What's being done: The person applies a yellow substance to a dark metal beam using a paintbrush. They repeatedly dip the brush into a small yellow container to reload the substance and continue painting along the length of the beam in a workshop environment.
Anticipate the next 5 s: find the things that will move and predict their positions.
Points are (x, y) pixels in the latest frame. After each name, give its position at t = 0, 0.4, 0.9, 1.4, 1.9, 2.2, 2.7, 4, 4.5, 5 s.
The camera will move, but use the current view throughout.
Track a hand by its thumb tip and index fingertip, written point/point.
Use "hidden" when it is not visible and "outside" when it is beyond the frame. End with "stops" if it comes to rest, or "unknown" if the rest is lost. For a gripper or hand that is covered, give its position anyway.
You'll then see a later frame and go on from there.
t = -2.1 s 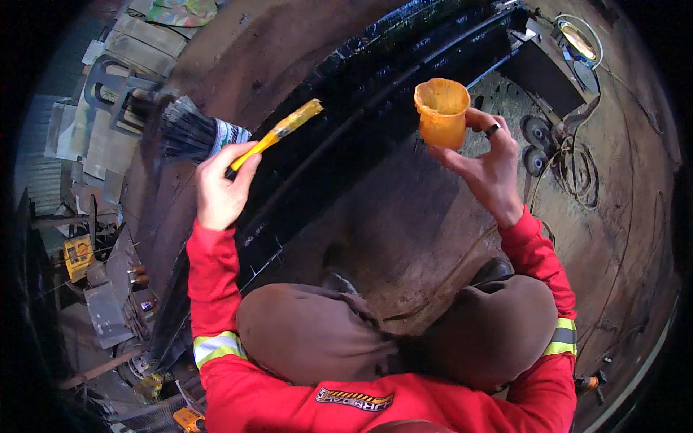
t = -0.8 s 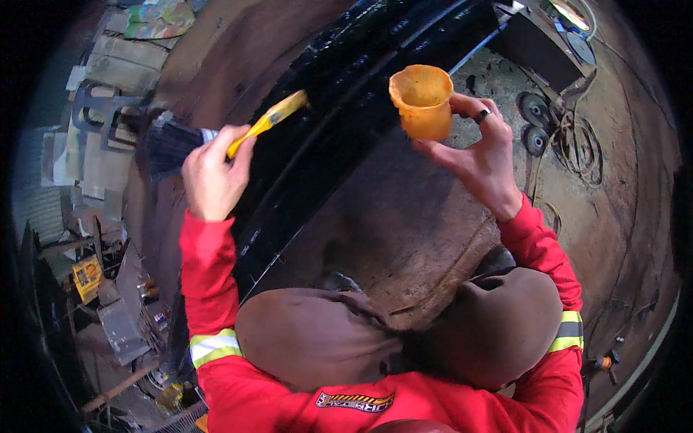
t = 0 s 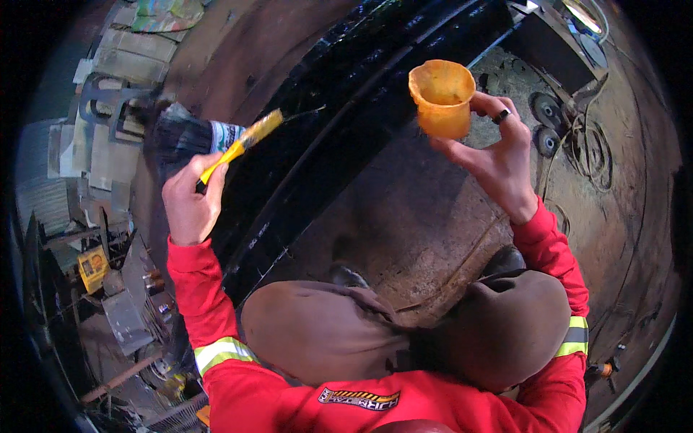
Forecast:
yellow-handled paintbrush: (240, 145) (256, 144) (292, 123) (255, 132) (263, 138) (244, 157) (248, 158) (247, 170) (316, 181) (326, 152)
small yellow plastic container: (442, 99) (449, 99) (445, 101) (440, 106) (444, 106) (438, 105) (435, 112) (420, 123) (404, 149) (406, 138)
left hand: (225, 163)/(221, 156) (240, 159)/(234, 152) (279, 137)/(272, 130) (236, 147)/(233, 140) (245, 151)/(240, 143) (229, 169)/(224, 161) (226, 180)/(231, 170) (228, 188)/(233, 178) (243, 210)/(267, 190) (284, 178)/(294, 157)
right hand: (440, 140)/(461, 97) (447, 141)/(468, 98) (443, 143)/(464, 100) (441, 148)/(458, 103) (442, 146)/(461, 105) (437, 146)/(453, 105) (434, 151)/(450, 108) (425, 161)/(433, 111) (420, 172)/(417, 123) (421, 166)/(422, 118)

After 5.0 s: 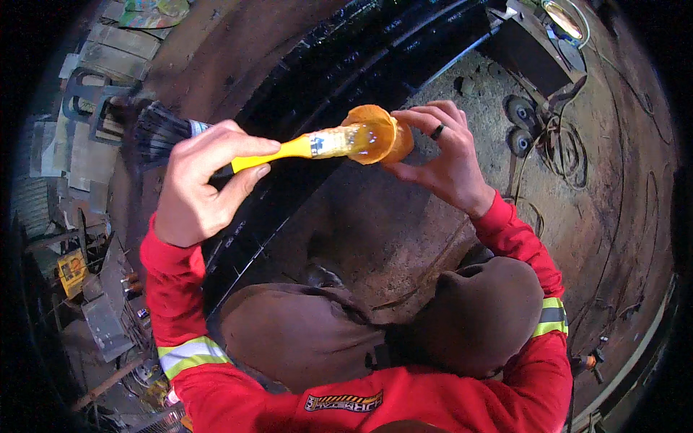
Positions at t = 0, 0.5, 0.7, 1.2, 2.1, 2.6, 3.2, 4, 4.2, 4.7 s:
yellow-handled paintbrush: (303, 146) (245, 148) (241, 153) (72, 178) (203, 168) (207, 185) (216, 182) (206, 205) (203, 184) (201, 197)
small yellow plastic container: (380, 135) (346, 81) (325, 90) (332, 117) (376, 79) (380, 81) (373, 85) (389, 79) (378, 89) (387, 87)
left hand: (263, 171)/(273, 150) (217, 187)/(214, 165) (214, 192)/(210, 169) (91, 227)/(75, 207) (193, 191)/(188, 184) (198, 201)/(194, 196) (205, 196)/(200, 191) (193, 221)/(188, 215) (191, 207)/(186, 202) (195, 214)/(190, 209)
right hand: (394, 162)/(396, 116) (362, 125)/(366, 66) (340, 136)/(350, 76) (351, 155)/(355, 103) (369, 133)/(392, 75) (374, 134)/(396, 78) (370, 134)/(390, 80) (380, 134)/(405, 80) (373, 141)/(395, 87) (379, 141)/(402, 87)

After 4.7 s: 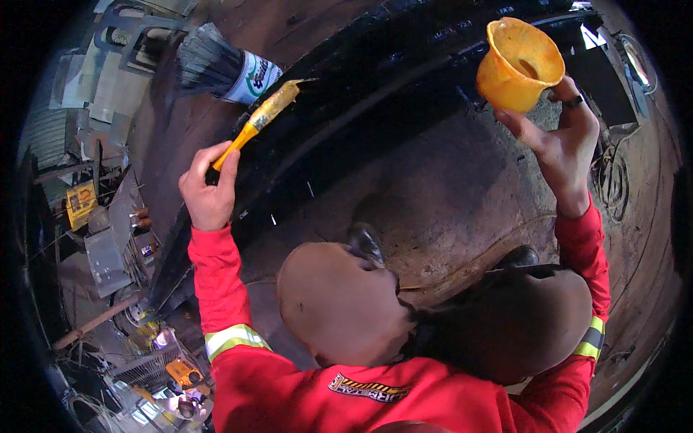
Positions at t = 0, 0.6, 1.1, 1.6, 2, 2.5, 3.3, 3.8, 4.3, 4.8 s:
yellow-handled paintbrush: (252, 127) (228, 143) (238, 144) (225, 149) (241, 149) (315, 64) (367, 46) (236, 146) (198, 155) (224, 161)
small yellow plastic container: (519, 66) (509, 64) (502, 70) (498, 72) (501, 71) (512, 70) (523, 60) (472, 19) (395, 21) (408, 33)
left hand: (240, 147)/(235, 139) (212, 155)/(208, 148) (216, 168)/(210, 157) (207, 170)/(202, 162) (217, 169)/(219, 160) (285, 87)/(290, 77) (331, 53)/(346, 43) (209, 166)/(213, 156) (193, 182)/(187, 177) (213, 178)/(211, 172)
right hand: (498, 116)/(529, 72) (490, 113)/(519, 68) (486, 121)/(512, 74) (483, 121)/(510, 74) (485, 120)/(512, 75) (491, 120)/(523, 71) (501, 108)/(531, 65) (464, 75)/(476, 24) (401, 75)/(406, 14) (407, 93)/(413, 34)

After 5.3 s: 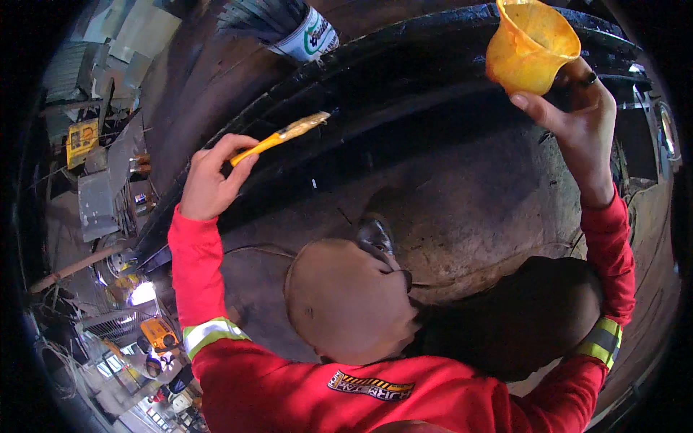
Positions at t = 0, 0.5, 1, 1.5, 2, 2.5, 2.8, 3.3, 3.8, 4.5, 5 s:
yellow-handled paintbrush: (274, 139) (263, 129) (263, 109) (435, 79) (368, 77) (372, 85) outside (251, 134) (244, 122) (258, 114) (248, 104)
small yellow plastic container: (530, 48) (529, 48) (522, 52) (475, 91) (473, 77) (483, 58) (485, 59) (505, 52) (508, 51) (501, 54) (496, 52)
left hand: (253, 156)/(252, 144) (239, 138)/(236, 131) (234, 125)/(231, 119) (346, 102)/(376, 70) (302, 112)/(292, 89) (309, 107)/(305, 91) (145, 117)/(164, 70) (221, 157)/(213, 149) (219, 134)/(214, 129) (232, 123)/(228, 121) (222, 113)/(220, 118)
right hand: (514, 100)/(530, 55) (514, 100)/(528, 55) (504, 106)/(521, 57) (491, 129)/(499, 66) (484, 121)/(495, 60) (485, 110)/(505, 57) (486, 105)/(508, 56) (502, 99)/(524, 50) (504, 98)/(527, 50) (500, 99)/(518, 49) (497, 98)/(515, 50)

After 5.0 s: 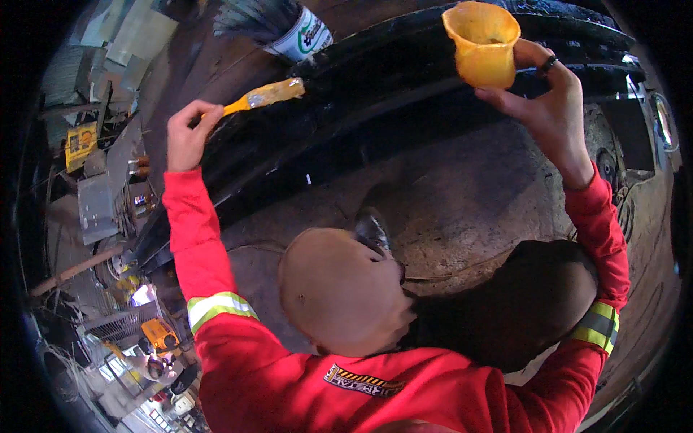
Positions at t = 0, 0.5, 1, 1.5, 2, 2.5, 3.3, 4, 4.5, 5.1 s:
yellow-handled paintbrush: (246, 102) (252, 125) (269, 118) (288, 108) (275, 89) (277, 93) (246, 126) (282, 109) (329, 68) hidden
small yellow plastic container: (482, 44) (485, 46) (490, 44) (484, 46) (486, 48) (492, 44) (498, 41) (495, 36) (529, 29) hidden
left hand: (220, 111)/(219, 116) (233, 132)/(225, 128) (247, 126)/(238, 123) (266, 118)/(256, 114) (250, 105)/(241, 102) (262, 127)/(247, 124) (226, 149)/(228, 166) (257, 125)/(255, 146) (301, 81)/(301, 101) unknown
right hand: (484, 89)/(500, 41) (490, 87)/(505, 45) (492, 88)/(507, 50) (487, 92)/(503, 40) (489, 94)/(506, 44) (488, 91)/(507, 42) (493, 90)/(512, 40) (496, 87)/(519, 37) (518, 78)/(544, 30) unknown

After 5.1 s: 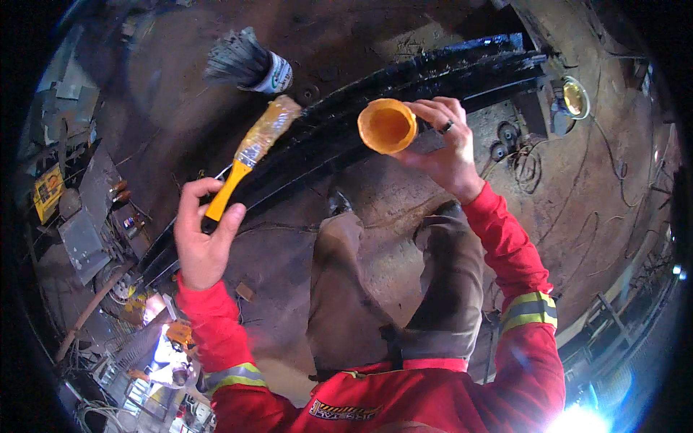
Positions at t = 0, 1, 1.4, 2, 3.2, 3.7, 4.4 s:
yellow-handled paintbrush: (243, 165) (176, 152) (238, 102) (249, 21) (347, 96) (364, 107) (386, 94)
small yellow plastic container: (388, 127) (231, 130) (300, 57) outside (453, 35) (460, 35) (459, 36)
left hand: (242, 205)/(224, 189) (160, 161)/(169, 155) (203, 120)/(216, 121) (194, 50)/(215, 43) (330, 107)/(334, 99) (351, 111)/(354, 108) (377, 99)/(376, 97)
right hand: (397, 148)/(404, 105) (257, 145)/(235, 96) (322, 80)/(315, 31) outside (435, 52)/(452, 38) (442, 53)/(458, 35) (442, 51)/(459, 36)

